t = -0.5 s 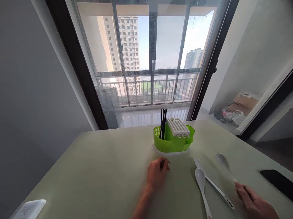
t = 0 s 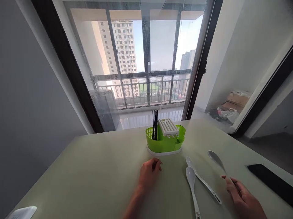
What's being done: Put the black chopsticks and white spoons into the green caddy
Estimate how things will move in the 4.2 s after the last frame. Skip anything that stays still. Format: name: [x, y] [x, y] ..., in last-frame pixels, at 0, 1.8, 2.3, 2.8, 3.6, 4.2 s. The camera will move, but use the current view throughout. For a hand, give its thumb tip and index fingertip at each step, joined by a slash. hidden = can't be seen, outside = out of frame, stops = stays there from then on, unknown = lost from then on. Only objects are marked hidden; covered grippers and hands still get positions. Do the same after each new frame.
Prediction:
white spoon: [223, 168] [188, 172] [150, 153] [153, 133] [161, 137] [161, 137]
left hand: [159, 162]/[162, 168] [175, 168]/[174, 164] [139, 160]/[137, 153] [151, 139]/[139, 134] [168, 141]/[157, 136] [198, 180]/[190, 172]

